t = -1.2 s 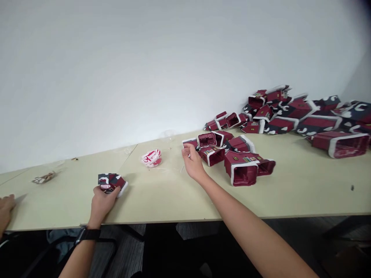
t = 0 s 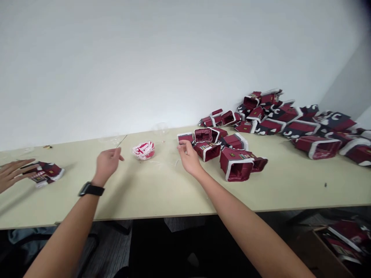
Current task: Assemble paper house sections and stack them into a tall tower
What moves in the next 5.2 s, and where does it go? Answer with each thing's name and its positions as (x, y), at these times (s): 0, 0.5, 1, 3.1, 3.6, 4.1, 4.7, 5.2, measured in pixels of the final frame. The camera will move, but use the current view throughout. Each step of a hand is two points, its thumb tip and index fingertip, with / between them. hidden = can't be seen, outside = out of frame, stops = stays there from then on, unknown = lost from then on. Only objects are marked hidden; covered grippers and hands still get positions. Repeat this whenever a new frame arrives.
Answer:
maroon paper house with dark snowy roof: (208, 151) (208, 151) (208, 151) (196, 155) (195, 155) (193, 154) (185, 143) (188, 143)
left hand: (119, 152)/(121, 158) (171, 147)/(174, 141) (176, 151)/(180, 147) (189, 159)/(191, 157) (189, 160)/(190, 157) (188, 159)/(191, 156) (174, 148)/(177, 146) (171, 148)/(170, 145)
right hand: (179, 146)/(179, 144) (191, 150)/(191, 139) (193, 150)/(191, 142) (189, 151)/(185, 144) (189, 150)/(185, 144) (189, 150)/(185, 144) (196, 141)/(200, 134) (187, 143)/(199, 137)

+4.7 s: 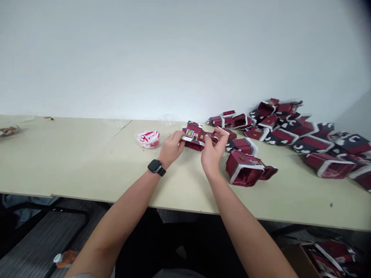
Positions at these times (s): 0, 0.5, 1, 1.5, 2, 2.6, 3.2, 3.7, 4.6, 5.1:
maroon paper house with dark snowy roof: (196, 137) (198, 138) (188, 146) (187, 146) (186, 146) (189, 143) (189, 145) (187, 144) (191, 140) (189, 141)
red and white striped awning strip: hidden hidden hidden hidden (149, 134) (183, 138) (184, 141) (186, 139) stops
left hand: (182, 140)/(186, 139) (178, 140)/(178, 137) (146, 136)/(147, 136) (148, 136)/(148, 137) (151, 136)/(150, 136) (181, 139)/(181, 138) (183, 142)/(183, 141) (180, 138)/(185, 139) (187, 135)/(185, 127) (186, 137)/(188, 136)
right hand: (208, 137)/(213, 131) (197, 138)/(210, 133) (185, 149)/(196, 135) (184, 149)/(195, 136) (183, 150)/(194, 136) (187, 142)/(197, 136) (184, 144)/(194, 136) (186, 142)/(195, 136) (190, 135)/(194, 131) (189, 136)/(191, 132)

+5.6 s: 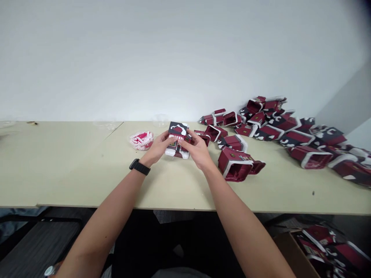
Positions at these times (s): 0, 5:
maroon paper house with dark snowy roof: (179, 140) (11, 160)
red and white striped awning strip: (176, 137) (15, 157)
left hand: (178, 137)/(179, 134) (91, 153)/(91, 153)
right hand: (178, 140)/(182, 129) (226, 189)/(227, 205)

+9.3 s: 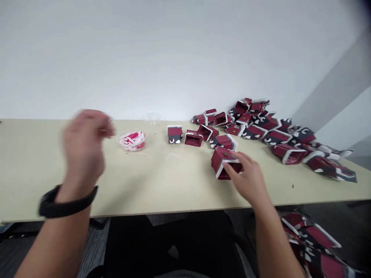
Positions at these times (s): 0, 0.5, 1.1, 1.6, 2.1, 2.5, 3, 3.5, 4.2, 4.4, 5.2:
maroon paper house with dark snowy roof: (225, 163) (201, 159) (160, 138) (182, 133) (177, 136) (176, 135) (174, 134) (174, 134) stops
red and white striped awning strip: hidden hidden hidden hidden (135, 127) (167, 135) (166, 134) (166, 137) stops
left hand: (127, 124)/(130, 123) (192, 145)/(189, 154) (154, 123)/(162, 128) (125, 131)/(127, 128) (135, 126)/(138, 128) (170, 135)/(166, 134) (166, 131)/(164, 130) (169, 135)/(164, 133) stops
right hand: (226, 161)/(229, 154) (199, 165)/(195, 159) (170, 128)/(167, 131) (178, 133)/(186, 130) (174, 134)/(182, 132) (171, 137)/(182, 129) (170, 139)/(181, 127) (168, 140)/(179, 126) (169, 141)/(176, 126) stops

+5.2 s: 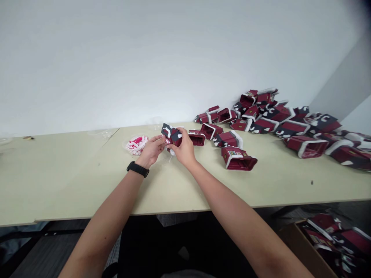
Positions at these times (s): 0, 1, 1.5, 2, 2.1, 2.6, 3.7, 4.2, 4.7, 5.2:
maroon paper house with dark snowy roof: (172, 137) (172, 138) (172, 138) (172, 140) (172, 140) (180, 135) (115, 117) (115, 130) (114, 141) (117, 139)
red and white striped awning strip: (168, 141) (167, 141) (169, 138) (171, 140) (171, 140) (176, 132) (112, 121) (114, 131) (115, 140) (120, 140)
left hand: (168, 138)/(163, 138) (168, 137)/(164, 139) (168, 134)/(168, 135) (173, 137)/(170, 135) (173, 137)/(169, 135) (170, 136)/(167, 135) (115, 128)/(120, 123) unknown
right hand: (168, 145)/(175, 129) (168, 145)/(174, 130) (167, 142)/(176, 130) (168, 142)/(174, 132) (169, 142)/(174, 132) (176, 133)/(185, 129) (170, 137)/(184, 126) (175, 136)/(185, 129) (177, 135)/(184, 130) (178, 135)/(182, 131)

